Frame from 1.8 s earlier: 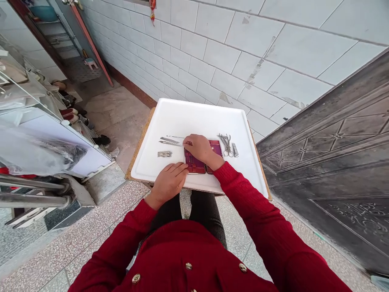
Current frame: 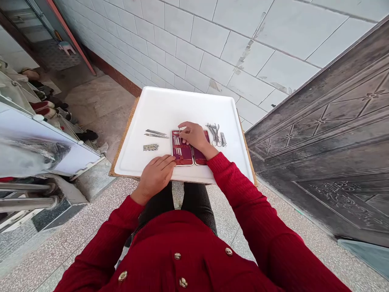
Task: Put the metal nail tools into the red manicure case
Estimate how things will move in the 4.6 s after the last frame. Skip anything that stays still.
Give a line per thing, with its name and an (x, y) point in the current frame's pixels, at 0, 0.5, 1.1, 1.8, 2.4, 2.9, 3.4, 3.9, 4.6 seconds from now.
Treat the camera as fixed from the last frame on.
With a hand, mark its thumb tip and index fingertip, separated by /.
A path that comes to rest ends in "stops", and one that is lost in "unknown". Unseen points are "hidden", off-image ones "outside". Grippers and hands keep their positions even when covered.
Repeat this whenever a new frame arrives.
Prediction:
thin metal pick: (180, 132) (179, 138) hidden hidden (179, 140) stops
slim metal cuticle tool: (156, 131) (156, 131) (156, 131) (155, 132) (182, 130) (181, 132) (181, 136) stops
right hand: (181, 135)/(177, 129) (183, 133)/(177, 135) (168, 135)/(166, 139) (162, 132)/(161, 133) (183, 136)/(179, 127) (183, 136)/(179, 131) (184, 135)/(179, 136) stops

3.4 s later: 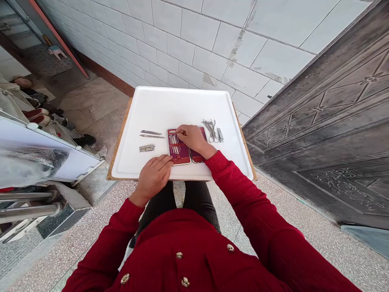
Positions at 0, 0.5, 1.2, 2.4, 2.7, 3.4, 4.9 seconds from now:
right hand: (180, 134)/(175, 135) (180, 134)/(175, 136) (180, 133)/(176, 135) (180, 134)/(175, 135) (173, 133)/(168, 136) (154, 132)/(154, 136) (146, 135)/(147, 136)

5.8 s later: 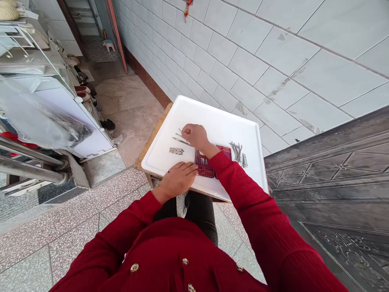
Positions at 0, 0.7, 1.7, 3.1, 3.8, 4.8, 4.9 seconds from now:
flat metal cuticle pusher: (184, 131) (205, 137) (205, 141) (206, 144) (206, 143) (202, 147) (202, 148)
right hand: (184, 134)/(183, 136) (208, 137)/(210, 136) (212, 143)/(208, 136) (212, 143)/(215, 138) (212, 140)/(212, 135) (215, 143)/(205, 142) (214, 144)/(205, 143)

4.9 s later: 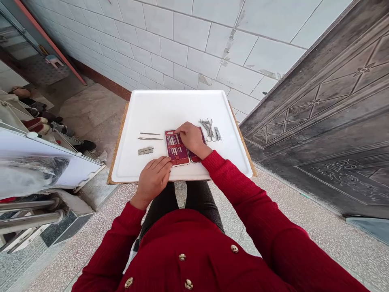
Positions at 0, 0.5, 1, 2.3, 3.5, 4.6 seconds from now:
thin dark metal stick tool: (150, 134) (150, 134) (150, 134) (169, 125) (177, 128) (178, 137)
right hand: (182, 131)/(174, 134) (181, 133)/(174, 136) (160, 133)/(159, 137) (168, 134)/(172, 130) (176, 130)/(173, 123) (178, 129)/(176, 134)

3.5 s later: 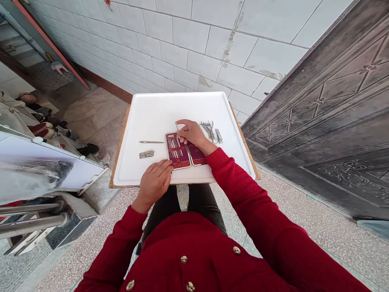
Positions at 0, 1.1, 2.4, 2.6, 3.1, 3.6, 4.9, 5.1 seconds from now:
thin dark metal stick tool: (178, 131) (179, 140) hidden hidden hidden hidden hidden hidden
pointed metal nail file: (151, 142) (151, 142) (151, 142) (151, 143) (163, 131) (180, 131) (180, 133) (182, 137)
right hand: (176, 133)/(174, 126) (179, 132)/(177, 136) (157, 141)/(155, 142) (157, 143)/(154, 142) (166, 137)/(163, 133) (181, 136)/(176, 121) (182, 133)/(175, 125) (182, 129)/(178, 127)

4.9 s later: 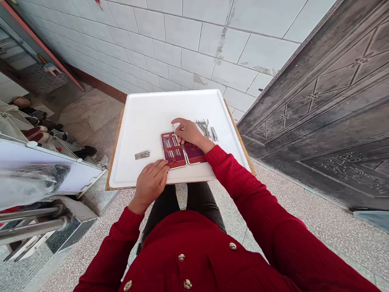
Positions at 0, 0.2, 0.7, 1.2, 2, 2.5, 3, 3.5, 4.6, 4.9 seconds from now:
metal nail clipper: (142, 157) (142, 157) (142, 157) (142, 157) (142, 157) (139, 157) (147, 153) (181, 161) (174, 165) (174, 164)
right hand: (177, 133)/(170, 125) (177, 129)/(173, 127) (180, 131)/(174, 133) (180, 135)/(175, 136) (145, 155)/(148, 157) (145, 158)/(144, 158) (153, 155)/(151, 152) (188, 162)/(186, 161) (177, 165)/(179, 169) (177, 165)/(180, 170)

